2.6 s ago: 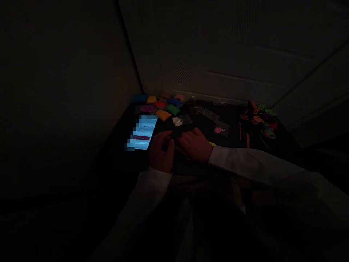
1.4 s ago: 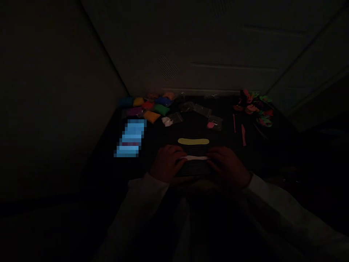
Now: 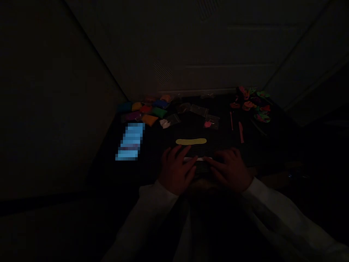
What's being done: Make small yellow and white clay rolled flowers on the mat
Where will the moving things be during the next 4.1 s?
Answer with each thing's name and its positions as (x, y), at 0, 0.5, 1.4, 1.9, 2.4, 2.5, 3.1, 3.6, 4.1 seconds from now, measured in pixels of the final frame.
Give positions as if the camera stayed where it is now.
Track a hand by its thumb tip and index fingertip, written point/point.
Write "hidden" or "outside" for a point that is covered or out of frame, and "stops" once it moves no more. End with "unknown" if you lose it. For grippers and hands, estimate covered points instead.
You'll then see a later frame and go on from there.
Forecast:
left hand: (193, 168)/(198, 158) (200, 171)/(203, 159) (211, 176)/(209, 157) (214, 176)/(211, 158) (218, 177)/(214, 158) (218, 178)/(214, 158) (221, 178)/(217, 158) (219, 179)/(214, 157) (217, 179)/(211, 156)
right hand: (213, 169)/(205, 158) (212, 170)/(205, 156) (220, 166)/(215, 153) (224, 163)/(221, 150) stops

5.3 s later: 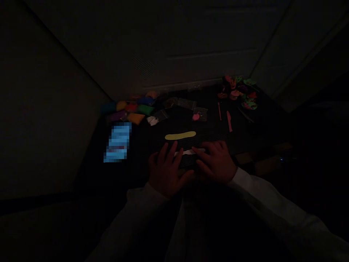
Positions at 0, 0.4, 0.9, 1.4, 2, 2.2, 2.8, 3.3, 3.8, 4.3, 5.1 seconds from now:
white clay strip: (187, 152) (183, 153) (182, 154) (185, 153) (184, 144) (184, 144) (181, 145) (183, 144) (186, 144) (186, 145) (183, 145)
left hand: (192, 170)/(184, 150) (174, 163)/(174, 152) (171, 158)/(172, 154) (175, 155)/(175, 152) (172, 146)/(172, 144) (172, 147)/(173, 143) (180, 153)/(184, 145) (187, 154)/(186, 143) (193, 157)/(188, 142) (193, 157)/(187, 141) (185, 159)/(177, 142)
right hand: (199, 162)/(194, 148) (191, 167)/(187, 151) (190, 166)/(184, 150) (200, 153)/(196, 149) (199, 140)/(196, 140) (198, 140)/(194, 137) (188, 153)/(185, 144) (197, 145)/(192, 135) (202, 141)/(196, 134) (202, 141)/(196, 134) (193, 148)/(188, 140)

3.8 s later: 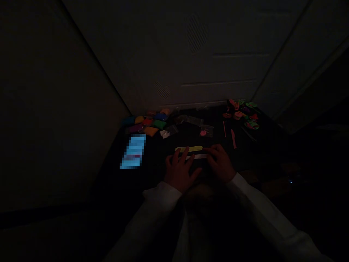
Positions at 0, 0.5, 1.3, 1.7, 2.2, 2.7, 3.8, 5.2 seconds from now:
white clay strip: (194, 156) (195, 157) (192, 157) (187, 158) (186, 158) (186, 157) (192, 158) (193, 157)
left hand: (200, 169)/(196, 155) (200, 169)/(195, 154) (193, 171)/(187, 154) (179, 164)/(179, 158) (181, 159)/(181, 156) (180, 159)/(181, 155) (189, 169)/(184, 156) (190, 172)/(181, 157)
right hand: (209, 155)/(203, 148) (209, 155)/(204, 148) (201, 161)/(196, 153) (191, 168)/(187, 157) (193, 166)/(188, 154) (190, 169)/(187, 156) (203, 159)/(198, 145) (203, 159)/(199, 145)

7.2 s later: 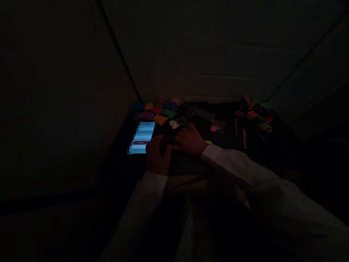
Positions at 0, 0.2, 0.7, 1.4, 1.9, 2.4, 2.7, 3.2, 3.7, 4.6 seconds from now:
white clay strip: (196, 151) (196, 151) (196, 151) (196, 151) (196, 151) (196, 151) (201, 151) stops
left hand: (169, 146)/(164, 135) (169, 146)/(163, 135) (168, 145)/(161, 135) (167, 146)/(160, 135) (167, 146)/(160, 135) (167, 147)/(163, 137) (190, 154)/(194, 150) (203, 156)/(206, 151) stops
right hand: (172, 149)/(179, 141) (171, 148)/(177, 138) (173, 138)/(179, 130) (169, 148)/(173, 141) (184, 140)/(188, 135) (198, 124)/(199, 124) (216, 151)/(212, 149) (210, 152)/(207, 149) stops

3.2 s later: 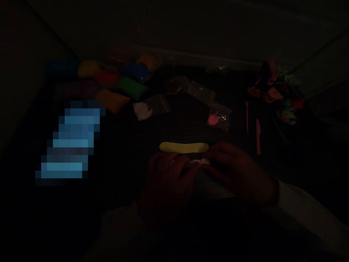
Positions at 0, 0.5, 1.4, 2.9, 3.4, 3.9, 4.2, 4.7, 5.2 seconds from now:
white clay strip: (194, 162) (195, 163) (194, 162) (197, 164) (199, 165) (198, 163) (195, 162) (183, 163) (183, 163)
left hand: (193, 177)/(200, 166) (195, 177)/(200, 164) (195, 178)/(201, 167) (199, 180)/(204, 165) (205, 184)/(207, 165) (207, 186)/(208, 162) (205, 181)/(208, 158) (127, 161)/(97, 137) (122, 162)/(89, 137)
right hand: (207, 169)/(201, 160) (208, 168)/(202, 164) (211, 169)/(200, 166) (233, 173)/(219, 165) (231, 182)/(220, 165) (236, 177)/(226, 161) (255, 144)/(250, 130) (186, 147)/(192, 141) (205, 114)/(211, 122)

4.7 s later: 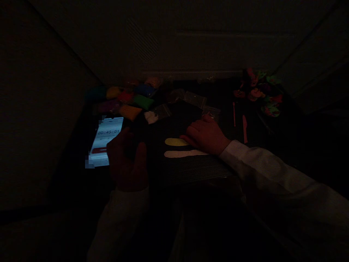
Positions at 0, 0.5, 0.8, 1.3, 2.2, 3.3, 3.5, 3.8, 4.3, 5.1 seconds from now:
white clay strip: (187, 154) (187, 154) (187, 154) (187, 154) (190, 153) (193, 154) (197, 152) (196, 148) (193, 150) (189, 158)
left hand: (143, 150)/(126, 132) (140, 149)/(121, 132) (139, 149)/(121, 133) (138, 150)/(121, 136) (167, 156)/(167, 151) (173, 154)/(174, 144) (180, 152)/(185, 139) (182, 146)/(187, 128) (173, 147)/(170, 133) (170, 162)/(170, 148)
right hand: (183, 139)/(189, 136) (192, 112)/(199, 118) (167, 142)/(174, 138) (156, 144)/(165, 138) (235, 154)/(234, 153) (229, 156)/(226, 151) (216, 158)/(209, 142) (207, 156)/(201, 150) (213, 156)/(205, 151) (205, 160)/(202, 155)

